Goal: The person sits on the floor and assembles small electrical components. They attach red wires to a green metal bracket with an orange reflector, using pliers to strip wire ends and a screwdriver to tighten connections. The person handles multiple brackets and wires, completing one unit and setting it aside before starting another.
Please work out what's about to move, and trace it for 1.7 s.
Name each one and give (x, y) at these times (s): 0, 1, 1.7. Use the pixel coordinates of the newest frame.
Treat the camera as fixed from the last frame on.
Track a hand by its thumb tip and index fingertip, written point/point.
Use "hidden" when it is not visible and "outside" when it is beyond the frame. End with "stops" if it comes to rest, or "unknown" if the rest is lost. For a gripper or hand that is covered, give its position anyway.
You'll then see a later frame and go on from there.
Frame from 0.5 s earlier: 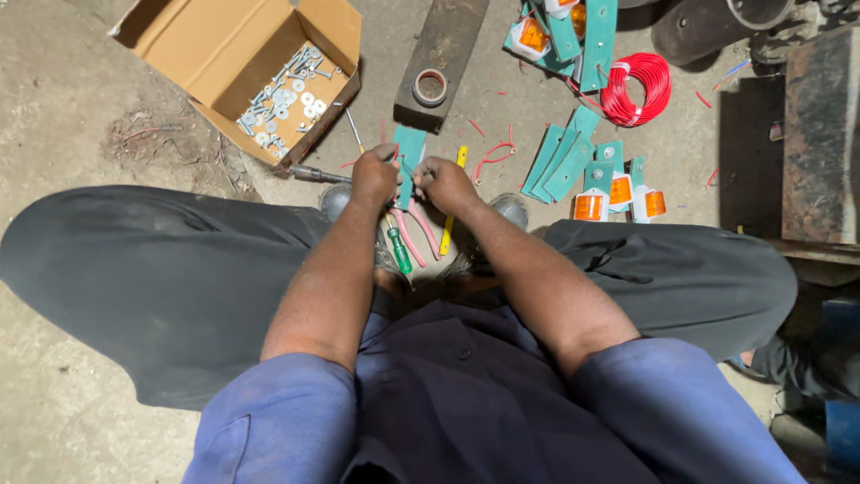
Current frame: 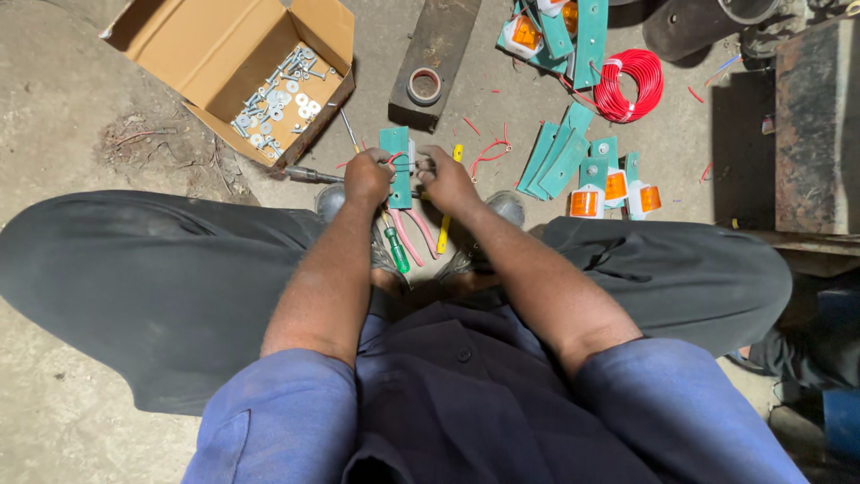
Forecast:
left hand: (395, 164)/(394, 154) (403, 169)/(409, 167) (407, 180)/(409, 175)
right hand: (419, 173)/(419, 153) (418, 175)/(412, 178) (416, 174)/(412, 178)

